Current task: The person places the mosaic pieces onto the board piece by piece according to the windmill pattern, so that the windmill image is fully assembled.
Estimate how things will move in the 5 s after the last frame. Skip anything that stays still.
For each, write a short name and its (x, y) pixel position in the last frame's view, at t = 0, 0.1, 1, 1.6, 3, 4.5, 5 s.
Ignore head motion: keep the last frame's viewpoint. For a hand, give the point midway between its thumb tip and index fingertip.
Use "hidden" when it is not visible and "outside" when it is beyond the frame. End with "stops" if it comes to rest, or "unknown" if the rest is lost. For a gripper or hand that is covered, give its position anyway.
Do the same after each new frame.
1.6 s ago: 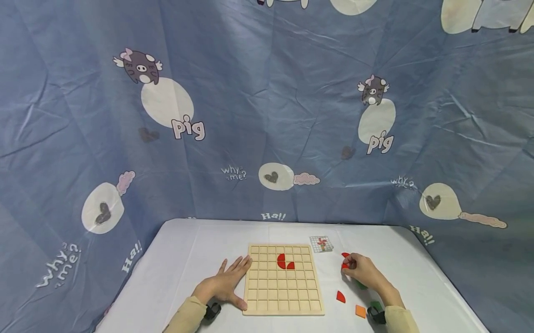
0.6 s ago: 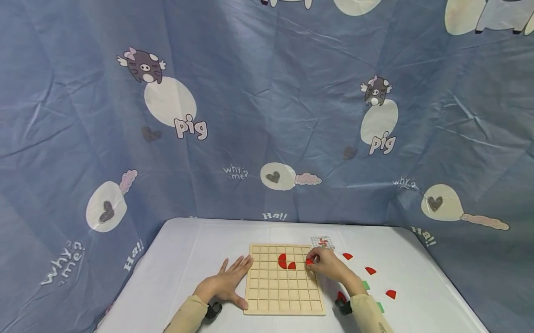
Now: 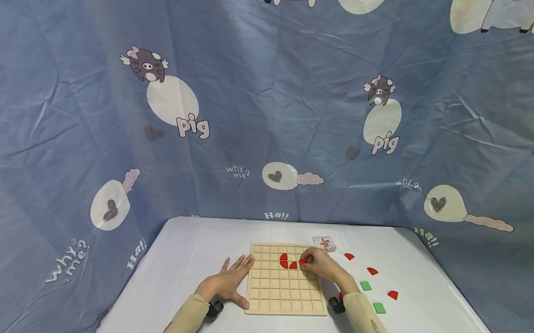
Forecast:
right hand: (295, 263) (295, 264) (295, 266) (295, 265) (329, 249) (345, 257) (343, 258)

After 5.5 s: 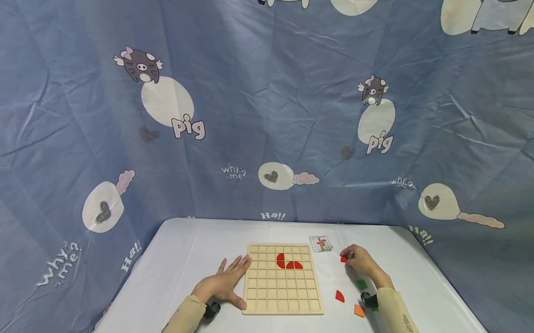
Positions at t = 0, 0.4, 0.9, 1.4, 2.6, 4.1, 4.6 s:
red quarter-circle mosaic piece: (344, 259) (344, 259) (344, 258) (342, 258) (338, 257) (272, 272) (270, 274)
right hand: (339, 260) (339, 255) (340, 258) (336, 260) (331, 259) (266, 274) (264, 275)

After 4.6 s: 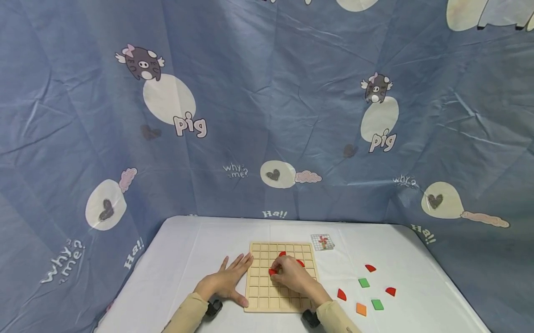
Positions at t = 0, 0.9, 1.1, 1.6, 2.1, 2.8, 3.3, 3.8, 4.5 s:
right hand: (266, 273) (267, 270) (267, 270) (268, 271) (269, 271) (278, 263) (310, 260) (347, 263) (367, 267)

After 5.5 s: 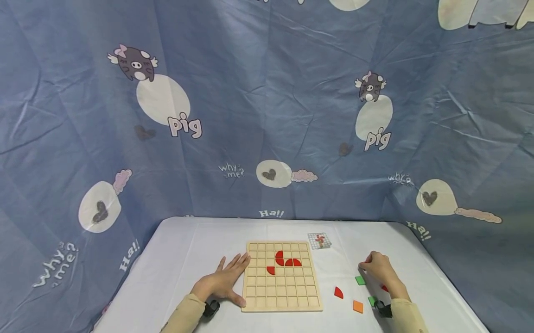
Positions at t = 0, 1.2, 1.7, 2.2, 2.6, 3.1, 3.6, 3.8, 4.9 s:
red quarter-circle mosaic piece: hidden (364, 264) (361, 262) (339, 260) (310, 262) (283, 268) stops
right hand: (358, 266) (357, 266) (354, 264) (331, 262) (302, 263) (276, 270) stops

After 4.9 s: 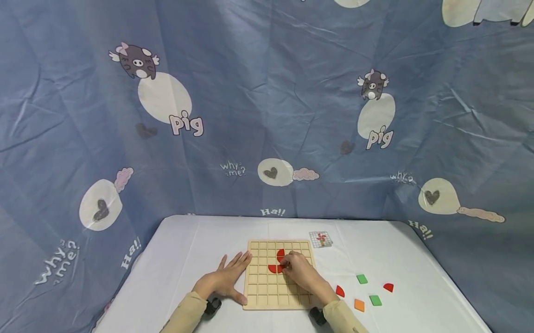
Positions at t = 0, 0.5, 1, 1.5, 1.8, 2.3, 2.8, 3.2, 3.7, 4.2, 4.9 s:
right hand: (276, 267) (285, 268) (317, 276) (332, 287) (332, 292) (356, 285) (382, 288) (382, 288) (379, 282) stops

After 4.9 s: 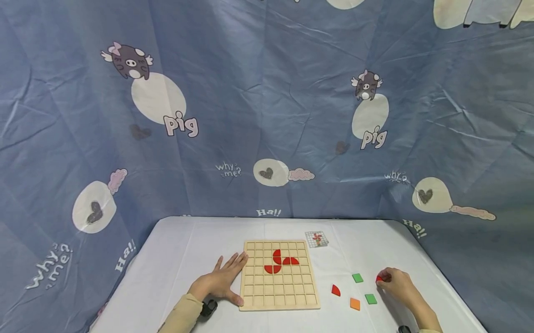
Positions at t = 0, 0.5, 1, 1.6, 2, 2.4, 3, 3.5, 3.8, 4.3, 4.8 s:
red quarter-circle mosaic piece: (380, 277) (378, 276) (361, 268) (318, 261) (298, 266) (289, 269) stops
right hand: (373, 281) (371, 279) (352, 269) (311, 262) (290, 267) (282, 270) (280, 270) (280, 270) (280, 269) (308, 265) (329, 278)

